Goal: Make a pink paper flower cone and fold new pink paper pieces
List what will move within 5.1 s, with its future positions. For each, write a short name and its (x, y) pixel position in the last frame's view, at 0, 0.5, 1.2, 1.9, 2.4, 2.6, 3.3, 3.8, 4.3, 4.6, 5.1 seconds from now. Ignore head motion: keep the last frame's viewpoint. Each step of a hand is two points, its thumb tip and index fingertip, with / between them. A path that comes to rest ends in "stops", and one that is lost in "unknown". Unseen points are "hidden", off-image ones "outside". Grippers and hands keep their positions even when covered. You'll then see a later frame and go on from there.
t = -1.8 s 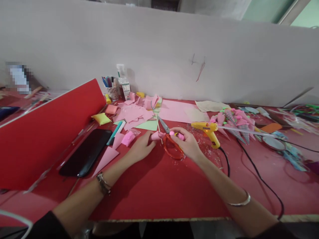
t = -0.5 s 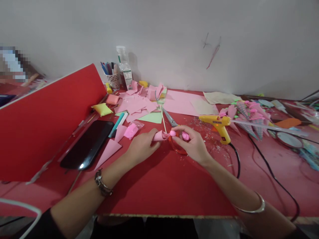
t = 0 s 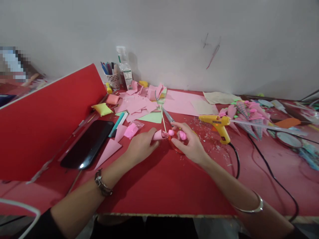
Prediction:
pink paper cone with flower bud: (159, 135) (160, 137) (161, 137) (160, 136) (161, 139) (161, 141) (150, 128) (161, 135) (153, 131) (158, 135) (158, 134)
bright pink clay lump: (182, 135) (184, 138) (182, 138) (183, 138) (183, 138) (183, 139) (176, 135) (172, 137) (167, 139) stops
left hand: (156, 140)/(156, 140) (157, 142)/(156, 141) (158, 142)/(158, 141) (160, 141)/(158, 143) (165, 144)/(164, 145) (167, 147)/(161, 151) (164, 136)/(156, 140) (173, 139)/(170, 143) (168, 136)/(166, 136) (171, 140)/(168, 144) (169, 140)/(168, 144)
right hand: (173, 138)/(170, 125) (172, 135)/(170, 134) (171, 135)/(170, 135) (172, 135)/(171, 133) (172, 137)/(168, 132) (172, 137)/(168, 133) (172, 134)/(167, 129) (169, 139)/(166, 140) (167, 141)/(163, 135) (168, 142)/(165, 141) (169, 140)/(166, 143)

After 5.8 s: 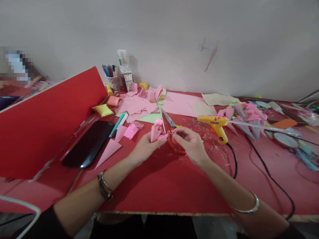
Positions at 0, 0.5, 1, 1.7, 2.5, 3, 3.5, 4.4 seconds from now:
bright pink clay lump: (163, 137) (164, 135) (167, 137) (164, 135) (164, 136) (163, 136) (164, 136) (167, 146)
left hand: (168, 138)/(167, 140) (166, 137)/(165, 143) (165, 137)/(159, 144) (162, 133)/(163, 135) (162, 133)/(160, 138) (161, 133)/(160, 139) (161, 134)/(160, 140) (168, 141)/(167, 151)
right hand: (173, 135)/(172, 133) (172, 136)/(170, 132) (173, 134)/(170, 132) (174, 133)/(171, 132) (176, 130)/(178, 137) (173, 133)/(175, 135) stops

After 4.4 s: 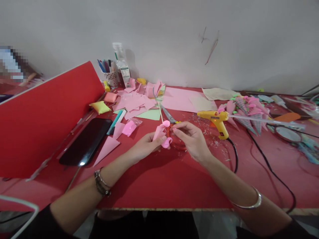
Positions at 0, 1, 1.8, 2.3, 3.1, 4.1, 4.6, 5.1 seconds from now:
pink paper cone with flower bud: (159, 133) (162, 136) (160, 132) (162, 136) (163, 139) (163, 140) (157, 130) (158, 133)
bright pink clay lump: (166, 143) (169, 147) (167, 141) (169, 145) (170, 148) (170, 150) (165, 138) (165, 141)
left hand: (167, 137)/(167, 148) (169, 141)/(168, 149) (168, 136)/(167, 145) (170, 140)/(169, 148) (171, 144)/(171, 149) (172, 146)/(171, 152) (167, 133)/(160, 143) (168, 138)/(162, 145)
right hand: (173, 130)/(174, 128) (169, 135)/(169, 131) (172, 131)/(169, 127) (168, 134)/(170, 132) (168, 137)/(168, 136) (167, 138)/(169, 139) (168, 137)/(165, 133) (167, 138)/(166, 139)

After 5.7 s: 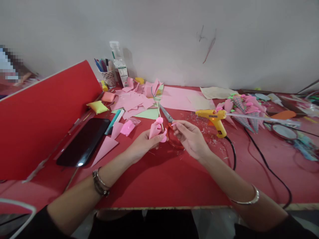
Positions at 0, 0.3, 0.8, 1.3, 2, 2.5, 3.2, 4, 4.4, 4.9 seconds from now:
pink paper cone with flower bud: (155, 129) (155, 129) (156, 133) (152, 142) (156, 146) (158, 144) (162, 144) (157, 138) (158, 140) (158, 144)
bright pink clay lump: (163, 137) (163, 136) (164, 137) (159, 157) (161, 162) hidden hidden hidden (164, 153) (163, 157)
left hand: (166, 135)/(162, 140) (164, 132)/(165, 140) (167, 141)/(166, 140) (166, 157)/(159, 162) (171, 160)/(163, 164) (174, 156)/(166, 159) (164, 144)/(166, 143) (169, 145)/(161, 152) (169, 151)/(169, 151) (165, 158)/(165, 159)
right hand: (176, 124)/(175, 123) (173, 127)/(176, 132) (173, 127)/(171, 124) (171, 129)/(167, 127) (170, 134)/(168, 132) (169, 136)/(167, 133) (172, 130)/(172, 134) (168, 137)/(165, 135) (171, 135)/(173, 130) (167, 139)/(166, 138)

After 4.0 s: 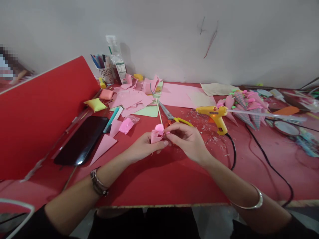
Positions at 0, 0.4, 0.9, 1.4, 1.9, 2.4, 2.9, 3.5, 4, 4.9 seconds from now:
pink paper cone with flower bud: (157, 136) (157, 138) (157, 142) (159, 144) (160, 148) (160, 148) (162, 143) (162, 142) (159, 144) (161, 142)
bright pink clay lump: hidden (164, 151) (162, 156) (161, 158) hidden hidden hidden hidden (161, 159) (164, 152)
left hand: (169, 143)/(160, 150) (168, 149)/(169, 149) (164, 156)/(164, 157) (164, 160)/(164, 161) (163, 165)/(164, 166) (165, 163)/(166, 165) (172, 153)/(169, 159) (171, 152)/(167, 158) (166, 159)/(163, 156) (174, 158)/(168, 159)
right hand: (167, 135)/(165, 133) (171, 132)/(173, 128) (166, 137)/(165, 135) (164, 140)/(165, 137) (163, 145)/(163, 143) (164, 143)/(167, 144) (166, 137)/(165, 137) (166, 135)/(166, 137) (162, 153)/(155, 138) (160, 147)/(161, 138)

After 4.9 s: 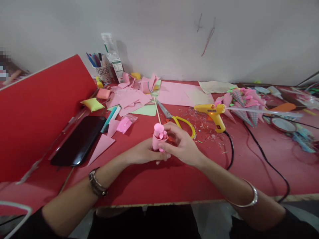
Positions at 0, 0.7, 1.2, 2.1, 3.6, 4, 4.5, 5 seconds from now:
pink paper cone with flower bud: (159, 141) (152, 129) (152, 126) (159, 132) (170, 136) (165, 130) stops
bright pink clay lump: (161, 150) (162, 141) (162, 134) (153, 126) hidden hidden hidden hidden
left hand: (172, 157)/(166, 157) (163, 139)/(156, 143) (165, 135)/(159, 144) (155, 134)/(157, 128) (166, 142)/(159, 147) (163, 138)/(158, 144) stops
right hand: (158, 145)/(159, 137) (161, 139)/(157, 135) (168, 127)/(170, 131) (158, 143)/(157, 129) (187, 113)/(178, 113) (187, 117)/(183, 113) (175, 125)/(166, 124) (176, 126)/(168, 123)

